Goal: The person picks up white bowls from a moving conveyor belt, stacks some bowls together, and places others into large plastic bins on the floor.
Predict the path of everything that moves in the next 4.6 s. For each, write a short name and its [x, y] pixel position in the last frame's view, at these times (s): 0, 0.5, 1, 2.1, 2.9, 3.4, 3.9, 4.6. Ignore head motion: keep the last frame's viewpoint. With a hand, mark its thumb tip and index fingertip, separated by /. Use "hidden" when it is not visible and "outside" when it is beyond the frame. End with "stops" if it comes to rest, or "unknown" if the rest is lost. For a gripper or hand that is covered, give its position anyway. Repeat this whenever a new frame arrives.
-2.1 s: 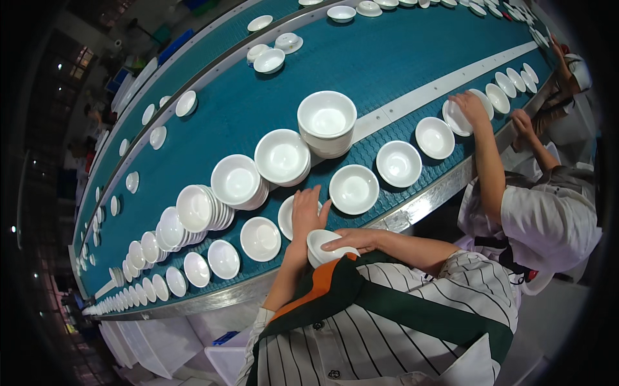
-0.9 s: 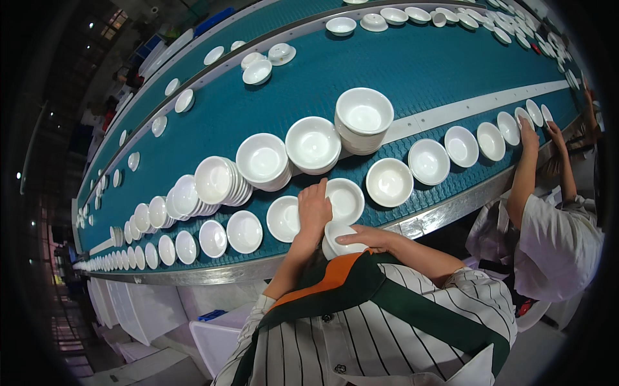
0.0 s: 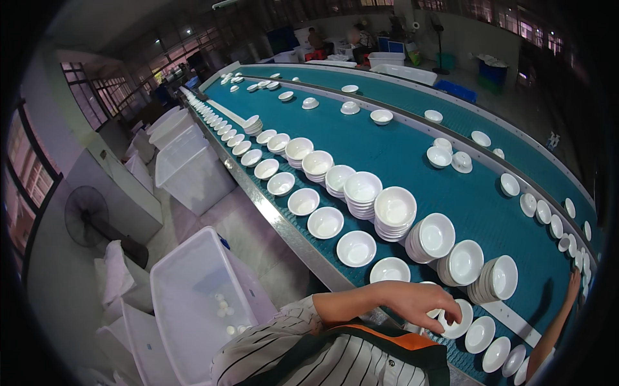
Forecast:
white bowl: [411, 326] [430, 334] [430, 342] [463, 368] [488, 380] [495, 385] outside hidden
left hand: [439, 331]/[456, 321] outside unknown
right hand: [413, 320]/[409, 322] [430, 336]/[425, 334] [431, 345]/[425, 339] [471, 368]/[456, 368] [495, 381]/[478, 383] [503, 384]/outside unknown

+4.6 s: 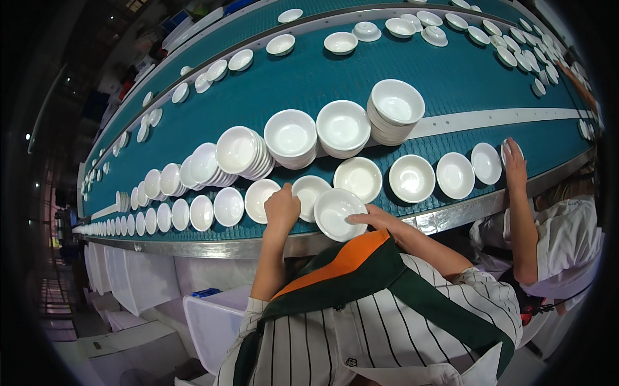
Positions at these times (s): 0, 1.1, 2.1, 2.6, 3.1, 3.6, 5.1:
white bowl: [340, 214] [385, 191] [488, 194] [506, 189] [525, 182] [539, 178] [566, 165]
left hand: [294, 196]/[288, 192] [379, 199]/[359, 176] [474, 179]/[472, 181] [498, 175]/[491, 178] [519, 168]/[512, 173] [534, 166]/[527, 169] [564, 156]/[559, 160]
right hand: [349, 216]/[341, 211] [412, 198]/[392, 188] [487, 164]/[481, 164] [503, 165]/[501, 165] [523, 163]/[517, 159] [537, 159]/[535, 159] [565, 154]/[562, 152]

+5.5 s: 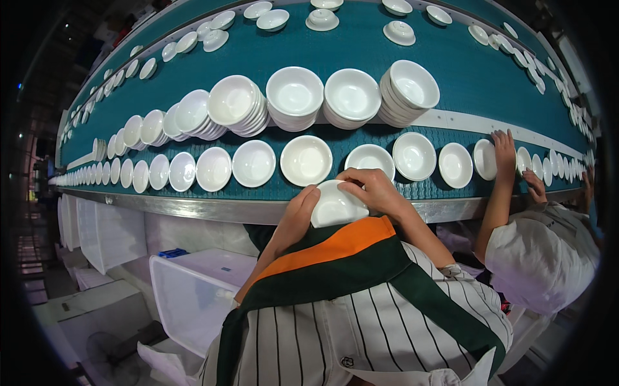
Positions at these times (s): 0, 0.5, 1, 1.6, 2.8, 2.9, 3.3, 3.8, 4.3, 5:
white bowl: [338, 205] [376, 205] [413, 203] [457, 200] [502, 201] [505, 202] [514, 200] [520, 201] [539, 201] [541, 197]
left hand: [316, 190]/[325, 193] [355, 190]/[362, 192] [400, 190]/[402, 189] [452, 191]/[451, 194] [441, 158]/[438, 143] [439, 160]/[438, 144] [471, 158]/[471, 146] [495, 161]/[496, 147] [515, 164]/[516, 149] [521, 167]/[520, 158]
right hand: [342, 188]/[342, 182] [383, 177]/[381, 177] [419, 182]/[418, 182] [450, 198]/[452, 197] [497, 214]/[489, 214] [500, 214]/[492, 213] [510, 213]/[501, 210] [515, 205]/[509, 207] [537, 206]/[531, 207] [540, 204]/[534, 202]

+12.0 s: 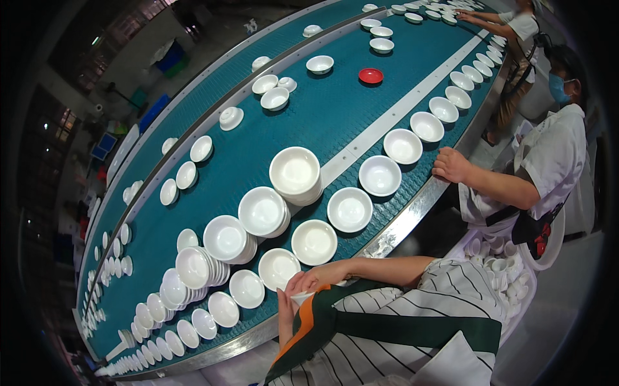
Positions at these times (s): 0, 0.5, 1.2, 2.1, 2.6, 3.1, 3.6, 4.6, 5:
white bowl: [302, 297] [326, 277] [372, 241] [414, 187] [445, 155] [455, 175] [440, 261] outside outside
left hand: [276, 286]/[300, 273] [292, 277]/[314, 264] [335, 237]/[356, 225] [378, 199]/[395, 179] [427, 151]/[437, 150] [444, 185]/[443, 173] [406, 283]/[412, 254] outside outside

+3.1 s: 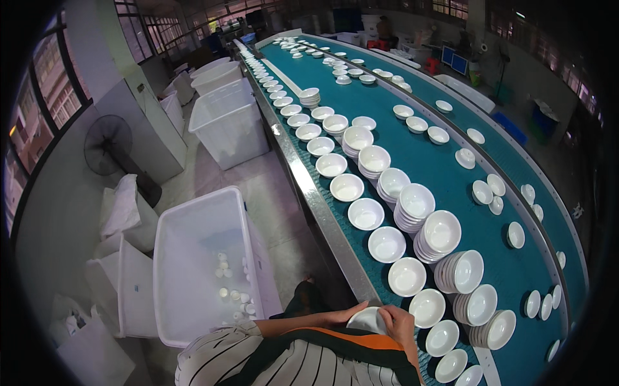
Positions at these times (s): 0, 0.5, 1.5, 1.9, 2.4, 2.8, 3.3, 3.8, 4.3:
white bowl: [368, 321] [313, 260] [237, 185] [240, 142] [256, 114] [247, 99] [262, 95] [280, 93] [281, 95]
left hand: [364, 301]/[376, 316] [311, 239]/[327, 253] [228, 180]/[245, 184] [238, 136]/[249, 143] [261, 111]/[266, 119] [256, 94]/[259, 103] [271, 90]/[275, 102] [291, 82]/[294, 99] [285, 87]/[294, 97]
right hand: [377, 312]/[379, 311] [311, 243]/[320, 242] [232, 169]/[236, 170] [239, 129]/[245, 132] [258, 101]/[262, 106] [251, 89]/[256, 93] [268, 84]/[271, 87] [290, 85]/[292, 88] [284, 93]/[294, 93]

